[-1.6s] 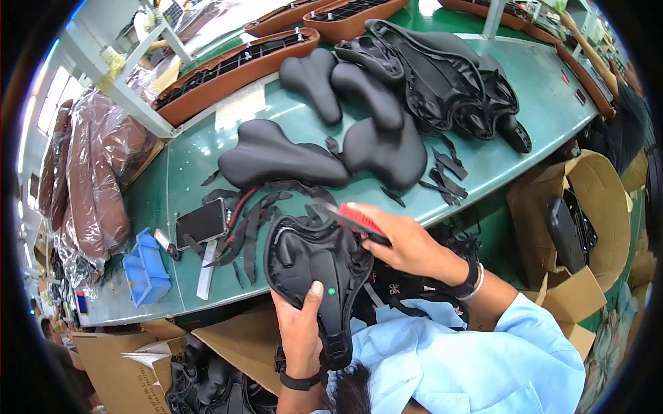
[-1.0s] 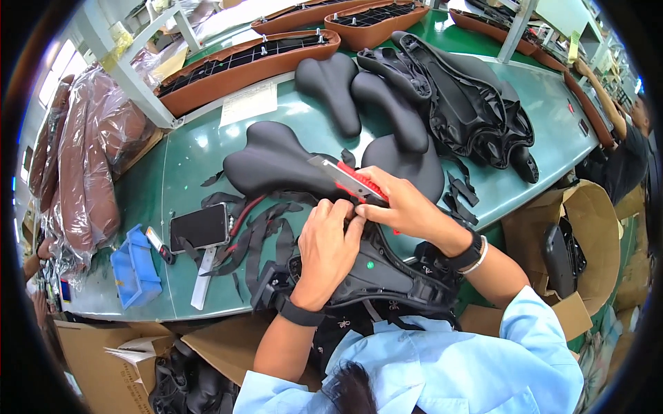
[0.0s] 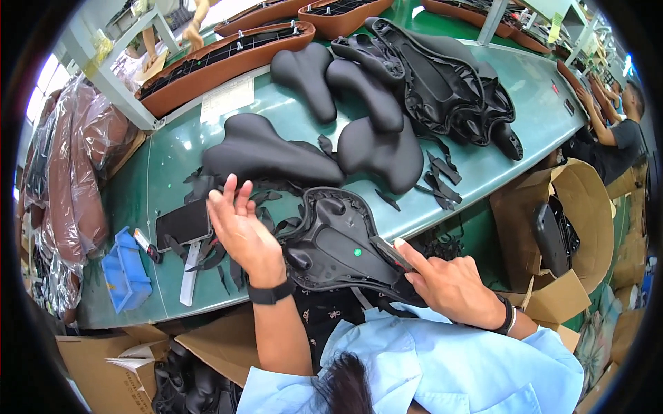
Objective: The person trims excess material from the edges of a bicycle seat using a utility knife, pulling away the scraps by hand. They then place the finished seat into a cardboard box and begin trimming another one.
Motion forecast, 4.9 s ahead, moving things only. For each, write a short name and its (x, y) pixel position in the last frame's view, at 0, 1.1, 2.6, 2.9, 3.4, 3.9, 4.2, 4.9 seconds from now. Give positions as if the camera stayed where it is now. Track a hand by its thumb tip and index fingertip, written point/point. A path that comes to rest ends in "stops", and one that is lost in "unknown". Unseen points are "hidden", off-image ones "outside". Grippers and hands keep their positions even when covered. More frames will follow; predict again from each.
red utility knife: (395, 255) (473, 233) (376, 235) (411, 266) (399, 247) (388, 292) (446, 206) (379, 240)
black bicycle seat with green sticker: (381, 153) (399, 145) (317, 234) (321, 235) (321, 226) (299, 239) (322, 250) (320, 259)
left hand: (219, 190)/(221, 182) (374, 171)/(397, 139) (338, 232)/(333, 236) (319, 228)/(317, 229) (285, 228)/(283, 225) (297, 255)/(290, 248) (288, 249)/(289, 229) (302, 236)/(300, 226)
right hand: (413, 280)/(401, 240) (474, 235)/(478, 213) (385, 243)/(363, 213) (427, 280)/(406, 244) (418, 264)/(402, 229) (382, 309)/(374, 268) (425, 230)/(429, 201) (402, 252)/(379, 225)

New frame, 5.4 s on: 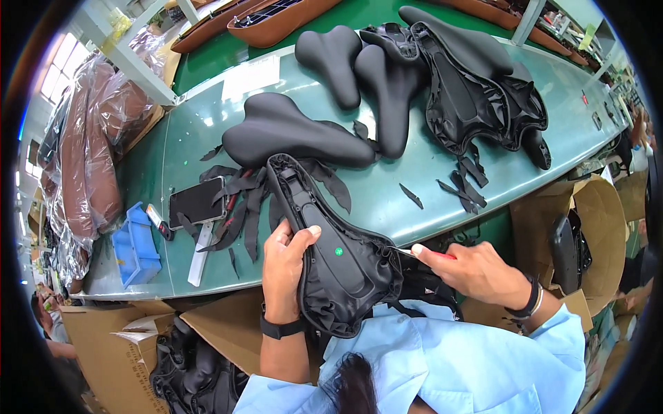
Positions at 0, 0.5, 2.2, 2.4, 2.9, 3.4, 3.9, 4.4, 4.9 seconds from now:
red utility knife: (430, 256) (401, 170) (412, 236) (405, 222) (416, 239) (401, 234) (394, 265) (369, 219) (369, 162)
black bicycle seat with green sticker: (335, 254) (320, 246) (340, 253) (332, 258) (336, 246) (311, 259) (324, 270) (324, 271) (340, 232)
left hand: (314, 228)/(314, 221) (293, 241)/(269, 226) (356, 183)/(350, 196) (380, 215)/(373, 212) (345, 218)/(311, 175) (304, 257)/(284, 233) (318, 271)/(287, 249) (309, 272)/(284, 250) (377, 259)/(366, 271)
right hand: (443, 272)/(415, 246) (394, 203)/(390, 165) (430, 261)/(415, 227) (425, 245)/(410, 211) (406, 262)/(413, 216) (417, 252)/(400, 222) (403, 292)/(398, 249) (377, 251)/(370, 198) (367, 203)/(363, 166)

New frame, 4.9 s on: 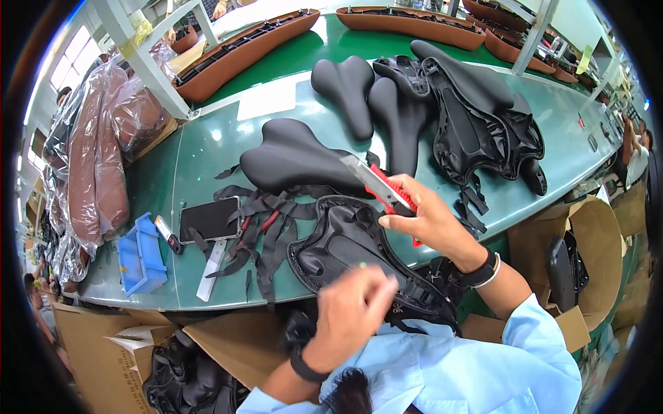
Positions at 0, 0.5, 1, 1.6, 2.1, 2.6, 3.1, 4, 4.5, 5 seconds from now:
red utility knife: (383, 190) (391, 216) (407, 306) (438, 237) (428, 251) (421, 280) (415, 297) (438, 255) (417, 265) (414, 267)
black bicycle seat with green sticker: (354, 254) (372, 252) (360, 260) (345, 268) (357, 231) (362, 236) (360, 234) (354, 233) stops
left hand: (389, 278)/(378, 290) (361, 216)/(352, 228) (268, 234)/(280, 232) (329, 274)/(311, 245) (396, 261)/(388, 250) (389, 259)/(385, 256) (391, 253)/(387, 253) (391, 246)/(387, 239) (379, 236)/(374, 233) (373, 223)/(370, 225)
right hand: (381, 227)/(377, 194) (408, 242)/(392, 205) (417, 317)/(408, 280) (418, 261)/(426, 233) (423, 271)/(427, 246) (431, 305)/(429, 268) (420, 320)/(426, 281) (437, 274)/(444, 233) (429, 284)/(422, 246) (416, 283)/(421, 244)

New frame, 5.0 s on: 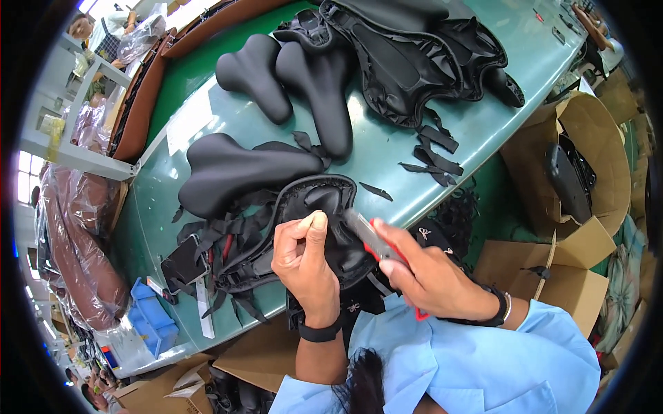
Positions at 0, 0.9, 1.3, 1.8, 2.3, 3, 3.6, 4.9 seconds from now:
red utility knife: (381, 252) (457, 220) (463, 226) (428, 204) (406, 211) (368, 238) (393, 219) (428, 204)
black bicycle seat with green sticker: (300, 233) (612, 300) hidden hidden hidden hidden hidden hidden
black bicycle seat: (240, 172) (240, 172) (237, 168) (298, 226) (306, 235) (302, 239) (306, 238) (353, 237)
left hand: (318, 219)/(316, 222) (527, 316)/(562, 235) (272, 189)/(278, 143) (353, 238)/(369, 220) (345, 223)/(324, 223) (322, 228)/(316, 235) (326, 286)/(320, 275) (366, 218)/(355, 206)
right hand: (389, 270)/(382, 221) (454, 229)/(451, 217) (462, 229)/(457, 210) (433, 220)/(420, 187) (405, 238)/(403, 194) (400, 248)/(360, 220) (400, 259)/(386, 200) (432, 221)/(420, 169)

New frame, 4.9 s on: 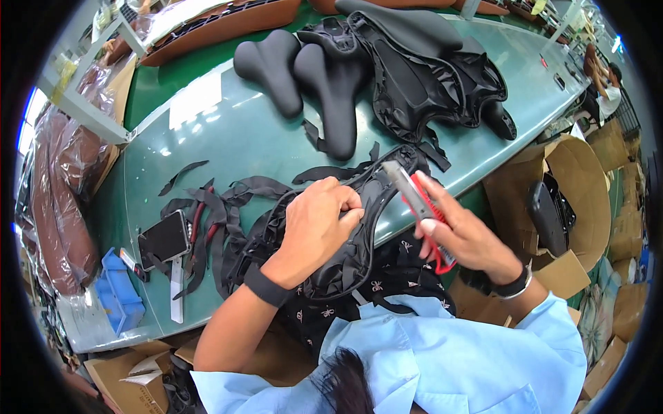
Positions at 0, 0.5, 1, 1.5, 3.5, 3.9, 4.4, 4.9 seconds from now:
red utility knife: (421, 209) (400, 240) (392, 264) (403, 236) (394, 226) (396, 223) (366, 227) (411, 222)
black bicycle seat: (347, 230) (346, 227) (350, 234) (339, 245) (325, 225) (299, 241) (298, 240) (305, 262)
left hand: (359, 216)/(350, 203) (363, 204)/(355, 202) (357, 195)/(353, 194) (295, 236)/(288, 236) (325, 214)/(311, 171) (277, 239)/(256, 218) (286, 250)/(257, 226) (302, 271)/(253, 261)
right hand: (423, 225)/(417, 177) (405, 251)/(398, 206) (400, 287)/(401, 238) (432, 240)/(395, 221) (406, 244)/(396, 206) (411, 239)/(398, 205) (388, 251)/(369, 211) (399, 257)/(397, 203)

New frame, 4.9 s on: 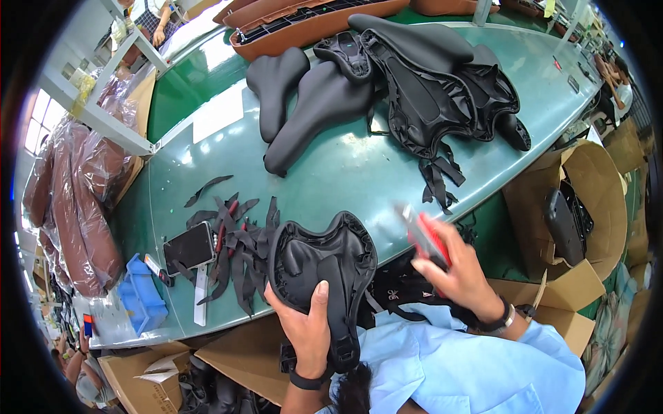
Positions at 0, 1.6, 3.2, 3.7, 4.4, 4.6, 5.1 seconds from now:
red utility knife: (425, 238) (414, 260) (464, 235) (438, 225) (427, 238) (396, 231) (398, 256)
black bicycle seat: (324, 274) (355, 250) hidden hidden hidden hidden hidden
black bicycle seat: (276, 85) (276, 85) (275, 89) (318, 259) (326, 250) stops
left hand: (321, 281)/(277, 270) (273, 203)/(285, 211) (282, 124)/(256, 120) (403, 269)/(416, 238) (351, 236)/(337, 236) (346, 237)/(338, 239) (348, 245)/(338, 248)
right hand: (413, 270)/(412, 220) (426, 280)/(411, 242) (452, 251)/(473, 215) (431, 245)/(442, 207) (422, 258)/(430, 213) (406, 244)/(392, 212) (419, 276)/(395, 242)

